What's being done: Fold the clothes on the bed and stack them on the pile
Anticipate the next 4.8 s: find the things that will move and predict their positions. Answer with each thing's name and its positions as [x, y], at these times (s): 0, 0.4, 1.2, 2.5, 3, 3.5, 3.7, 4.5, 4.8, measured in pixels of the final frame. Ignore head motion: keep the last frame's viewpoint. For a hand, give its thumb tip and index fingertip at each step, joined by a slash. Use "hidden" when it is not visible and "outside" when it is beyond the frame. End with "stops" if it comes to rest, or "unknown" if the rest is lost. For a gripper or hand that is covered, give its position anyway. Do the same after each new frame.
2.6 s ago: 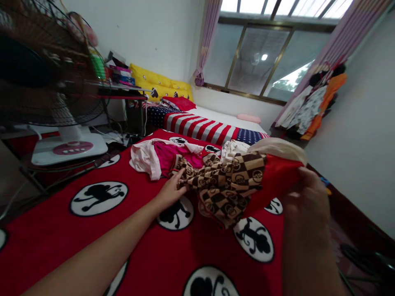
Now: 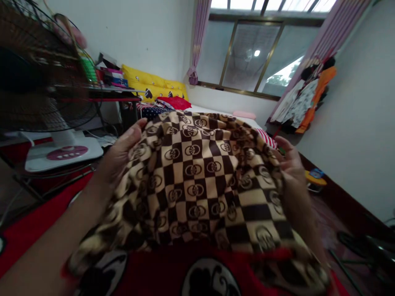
brown and beige checkered garment with red panel: [197, 185] [192, 198] [187, 188] [195, 197] [189, 196] [183, 251] [180, 248] [205, 254] [211, 257]
left hand: [143, 136]/[141, 129] [164, 152]/[166, 151] [201, 208]/[198, 190] [165, 177]/[167, 172] [162, 221]/[182, 211] outside [151, 234]/[161, 219] [140, 207]/[153, 200] [174, 187]/[174, 177]
right hand: [263, 160]/[275, 145] [246, 159]/[249, 153] [227, 222]/[227, 228] [252, 209]/[253, 200] [239, 237]/[238, 214] outside [251, 258]/[247, 252] unknown

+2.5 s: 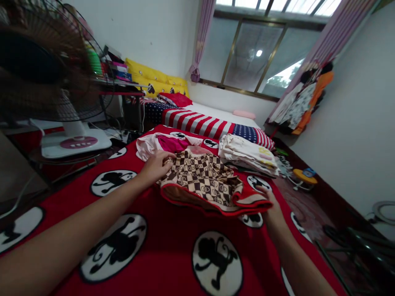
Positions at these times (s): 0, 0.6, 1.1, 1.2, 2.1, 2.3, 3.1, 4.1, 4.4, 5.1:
brown and beige checkered garment with red panel: [204, 181] [197, 180] [197, 217] [192, 219] [210, 229] [216, 229] [212, 218] [221, 247] [215, 231] [216, 233]
left hand: [177, 164]/[178, 160] [174, 200]/[191, 193] outside/[161, 278] [170, 206]/[175, 197] [154, 189]/[164, 185] [184, 173]/[182, 165] [211, 157]/[210, 138] [175, 227]/[175, 229] [178, 180]/[177, 170] [165, 171]/[165, 168]
right hand: [252, 191]/[252, 186] [239, 214]/[239, 197] outside/[261, 288] [249, 227]/[246, 226] unknown

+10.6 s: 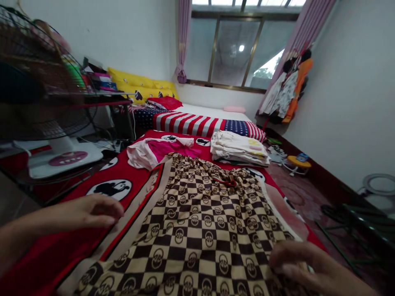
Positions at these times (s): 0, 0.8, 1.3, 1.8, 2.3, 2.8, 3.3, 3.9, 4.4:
brown and beige checkered garment with red panel: [201, 226] [202, 201] [198, 200] [197, 199] [199, 198] [197, 200] [199, 201] [198, 202] [204, 205]
left hand: [121, 222]/[123, 222] [178, 173]/[179, 168] [156, 160]/[154, 156] [162, 165]/[156, 150] [146, 149]/[144, 143] [164, 166]/[161, 171] [179, 175]/[176, 163] [156, 162]/[154, 147] [196, 180]/[195, 170]

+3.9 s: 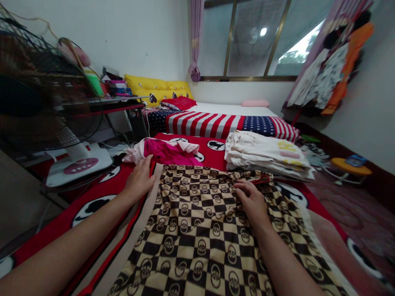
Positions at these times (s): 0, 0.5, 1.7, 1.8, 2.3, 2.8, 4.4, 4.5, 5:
brown and beige checkered garment with red panel: [207, 230] [215, 233] [208, 279] [206, 274] [206, 278] [199, 285] [198, 239] stops
left hand: [157, 174]/[155, 156] [204, 200]/[203, 184] [137, 229]/[129, 221] [132, 241]/[120, 238] [116, 223]/[111, 221] [102, 244]/[111, 204] [166, 164]/[165, 154] [177, 172]/[178, 158] [184, 177]/[185, 166]
right hand: [237, 188]/[234, 187] [240, 187]/[240, 181] outside/[368, 283] outside/[342, 269] outside/[335, 282] outside [265, 182]/[273, 170] [257, 187]/[258, 178] [233, 185]/[233, 178]

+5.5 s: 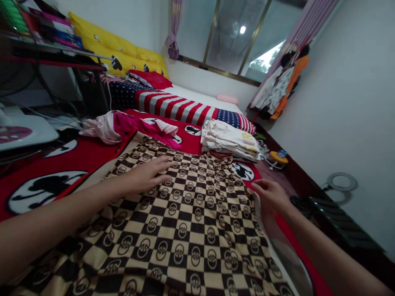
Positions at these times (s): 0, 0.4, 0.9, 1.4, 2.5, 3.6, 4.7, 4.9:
brown and beige checkered garment with red panel: [182, 214] [186, 217] [184, 245] [176, 289] [186, 211] [186, 204] [181, 201] [180, 198]
left hand: [169, 177]/[175, 165] [170, 203]/[178, 184] [169, 209]/[174, 187] outside [103, 177]/[97, 173] [229, 215]/[219, 187] [219, 198]/[224, 192] [218, 194]/[223, 191]
right hand: [250, 184]/[251, 186] [260, 192]/[260, 196] [253, 208]/[253, 197] outside [264, 224]/[264, 226] [291, 283]/[287, 273] [259, 227]/[260, 220] [240, 203]/[238, 204]

